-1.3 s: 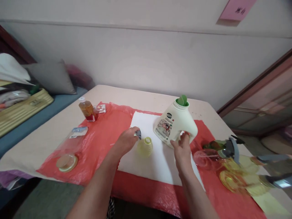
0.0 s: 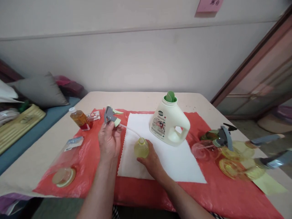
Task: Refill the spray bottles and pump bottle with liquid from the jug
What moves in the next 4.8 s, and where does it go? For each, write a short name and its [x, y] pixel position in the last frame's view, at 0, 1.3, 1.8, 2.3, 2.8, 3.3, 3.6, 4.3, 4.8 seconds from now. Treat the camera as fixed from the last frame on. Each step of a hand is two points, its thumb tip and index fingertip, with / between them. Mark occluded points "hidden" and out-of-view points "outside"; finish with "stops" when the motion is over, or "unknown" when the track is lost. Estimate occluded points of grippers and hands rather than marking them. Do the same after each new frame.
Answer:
ribbed yellow spray bottle: [141, 150] [148, 150] [146, 152] [147, 153] [147, 154] [146, 149] [145, 151] [154, 151] [151, 151]
gray and pale green trigger spray head: [110, 116] [133, 122] [134, 121] [133, 122] [130, 123] [130, 122] [127, 126] [150, 135] [147, 133]
left hand: [114, 121]/[112, 121] [133, 127]/[135, 126] [135, 127]/[135, 127] [136, 128]/[135, 127] [137, 130]/[135, 127] [133, 126]/[139, 129] [135, 128]/[138, 131] [159, 142]/[153, 136] [154, 140]/[150, 135]
right hand: [139, 158]/[145, 140] [154, 147]/[148, 143] [153, 146]/[144, 147] [153, 145]/[142, 148] [154, 145]/[140, 152] [149, 149]/[146, 144] [145, 154]/[147, 145] [144, 158]/[150, 140] [141, 162]/[149, 138]

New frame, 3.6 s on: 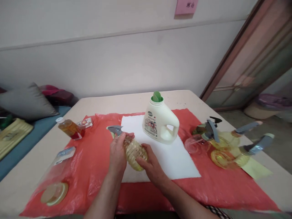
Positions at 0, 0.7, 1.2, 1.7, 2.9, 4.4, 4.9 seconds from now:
white detergent jug with green spout: [159, 121] [159, 121] [159, 121] [159, 121] [159, 121] [144, 121] [143, 120]
ribbed yellow spray bottle: [136, 155] [144, 153] [141, 153] [149, 148] [212, 165] stops
gray and pale green trigger spray head: [116, 131] [140, 137] [137, 135] [147, 133] [232, 155] stops
left hand: [125, 132]/[128, 134] [149, 143]/[144, 137] [145, 141]/[141, 137] [145, 145]/[143, 137] [142, 144]/[140, 137] [139, 143]/[134, 129] [147, 149]/[148, 146]
right hand: [137, 157]/[139, 147] [137, 161]/[142, 142] [134, 166]/[140, 141] [144, 158]/[149, 138] [209, 188]/[215, 173] [156, 125]/[161, 116] [150, 153]/[146, 150]

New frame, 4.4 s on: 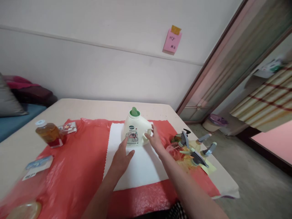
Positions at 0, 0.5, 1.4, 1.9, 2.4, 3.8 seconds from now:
left hand: [132, 150]/[127, 137] [138, 155]/[138, 152] [137, 157]/[139, 157] [140, 152]/[126, 138] [139, 150]/[121, 137] [144, 167]/[144, 160]
right hand: [146, 133]/[150, 126] [141, 159]/[138, 156] [139, 160]/[137, 158] [157, 146]/[163, 132] [155, 151]/[159, 133] [203, 195]/[199, 186]

